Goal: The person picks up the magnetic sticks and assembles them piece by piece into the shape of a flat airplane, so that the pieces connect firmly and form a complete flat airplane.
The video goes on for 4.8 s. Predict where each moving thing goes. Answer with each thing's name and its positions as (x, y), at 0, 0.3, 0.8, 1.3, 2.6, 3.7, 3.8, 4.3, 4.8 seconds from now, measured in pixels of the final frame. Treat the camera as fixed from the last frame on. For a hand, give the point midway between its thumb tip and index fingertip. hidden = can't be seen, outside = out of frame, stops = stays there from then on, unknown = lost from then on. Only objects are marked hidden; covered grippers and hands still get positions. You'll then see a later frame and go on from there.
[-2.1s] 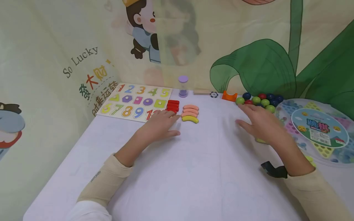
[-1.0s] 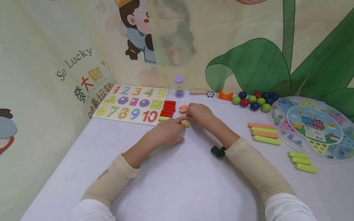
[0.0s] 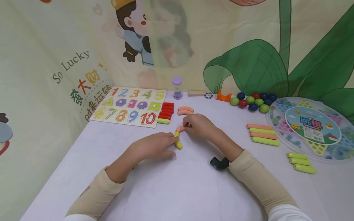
yellow curved magnetic stick: (178, 141) (179, 142) (178, 142) (181, 141) (176, 151) stops
pink curved magnetic stick: (181, 129) (180, 130) (186, 130) (193, 125) (179, 132) stops
short lime-green magnetic stick: (163, 121) (163, 121) (163, 121) (163, 121) (163, 121) (163, 121) (163, 121) (163, 121) (173, 123)
left hand: (176, 149) (176, 150) (176, 150) (178, 153) (178, 143) stops
right hand: (182, 131) (181, 131) (186, 130) (189, 127) (185, 128) (240, 109) (241, 108) (182, 115) (177, 124)

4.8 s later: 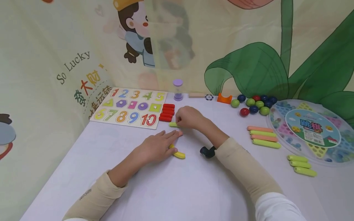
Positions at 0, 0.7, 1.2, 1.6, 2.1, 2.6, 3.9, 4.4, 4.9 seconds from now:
short lime-green magnetic stick: (174, 125) (187, 132) stops
short red magnetic stick: (165, 119) (165, 119) (164, 121) (202, 128) (187, 154) (190, 155) stops
red magnetic ball: (244, 112) (244, 112) (244, 112) (244, 112) (244, 112) (244, 110) (196, 130) stops
red magnetic ball: (256, 98) (256, 98) (256, 98) (256, 98) (256, 98) (256, 98) (256, 93) (245, 94) (202, 151)
right hand: (177, 125) (184, 129) (167, 124) (202, 131) (186, 157) (240, 111) (254, 95) (237, 103) (195, 155)

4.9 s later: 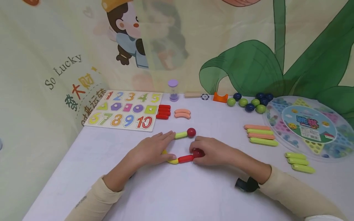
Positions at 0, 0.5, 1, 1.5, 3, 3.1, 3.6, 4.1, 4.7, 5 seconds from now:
red magnetic ball: (191, 132) (191, 132) (191, 132) (191, 132) (191, 132) (191, 132) (191, 132) (192, 136) (192, 140) (192, 140)
red magnetic ball: (198, 153) (192, 161) stops
short red magnetic stick: (162, 117) (162, 117) (162, 117) (165, 124) (192, 129) stops
green magnetic ball: (231, 102) (231, 102) (231, 102) (231, 102) hidden (231, 102) (199, 119) (197, 123) (195, 120) (195, 120)
right hand: (192, 157) (185, 147) (166, 119) (167, 127) (227, 101) (232, 103) (197, 121) (192, 129) (186, 116) (177, 120)

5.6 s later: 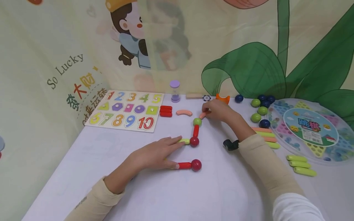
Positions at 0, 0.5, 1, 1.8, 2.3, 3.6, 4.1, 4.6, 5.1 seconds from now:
short red magnetic stick: (166, 115) (166, 115) (161, 121) (206, 180) (197, 181) (197, 177) stops
dark blue magnetic ball: (239, 98) (239, 98) (239, 98) (239, 98) (239, 98) (228, 109) (199, 200) (199, 195) (199, 195)
right hand: (203, 116) (175, 114) (162, 121) (198, 166) (198, 160) (223, 114) (195, 207) (192, 178) (179, 117)

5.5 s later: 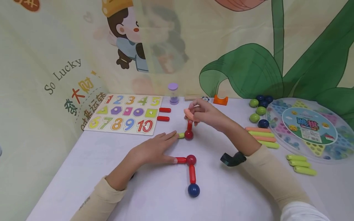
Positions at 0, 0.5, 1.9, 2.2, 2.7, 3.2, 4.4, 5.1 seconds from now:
short lime-green magnetic stick: (181, 135) (175, 130) (173, 129) stops
short red magnetic stick: (181, 160) (176, 154) stops
red magnetic ball: (189, 135) (183, 130) stops
red magnetic ball: (191, 160) (186, 154) stops
short red magnetic stick: (190, 126) (184, 120) stops
pink curved magnetic stick: (197, 111) (192, 106) stops
short red magnetic stick: (192, 174) (186, 167) stops
dark blue magnetic ball: (194, 190) (187, 182) stops
pink curved magnetic stick: (189, 114) (212, 168) (198, 182) (198, 183) (197, 184) (201, 186) stops
green magnetic ball: (254, 118) (254, 118) (254, 118) (254, 118) (254, 118) (254, 118) (204, 106) (203, 107)
left hand: (178, 150) (172, 144) (185, 155) unknown
right hand: (187, 115) (205, 172) (191, 186) (191, 187) (190, 188) (227, 136) (203, 106) (258, 110)

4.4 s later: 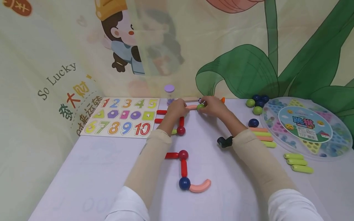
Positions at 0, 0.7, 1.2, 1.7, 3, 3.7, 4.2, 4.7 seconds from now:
green magnetic ball: (258, 110) (255, 111) (216, 149) (213, 181) (212, 189) stops
long lime-green magnetic stick: (269, 144) (269, 144) (269, 144) (269, 144) (214, 152) (213, 170) stops
long pink magnetic stick: (264, 139) (264, 139) (264, 139) (264, 139) (264, 139) (264, 139) (256, 139) (213, 136)
left hand: (186, 111) (184, 155) unknown
right hand: (200, 107) (255, 110) (213, 148) (205, 191) (212, 145) (220, 153) (258, 143) (210, 128)

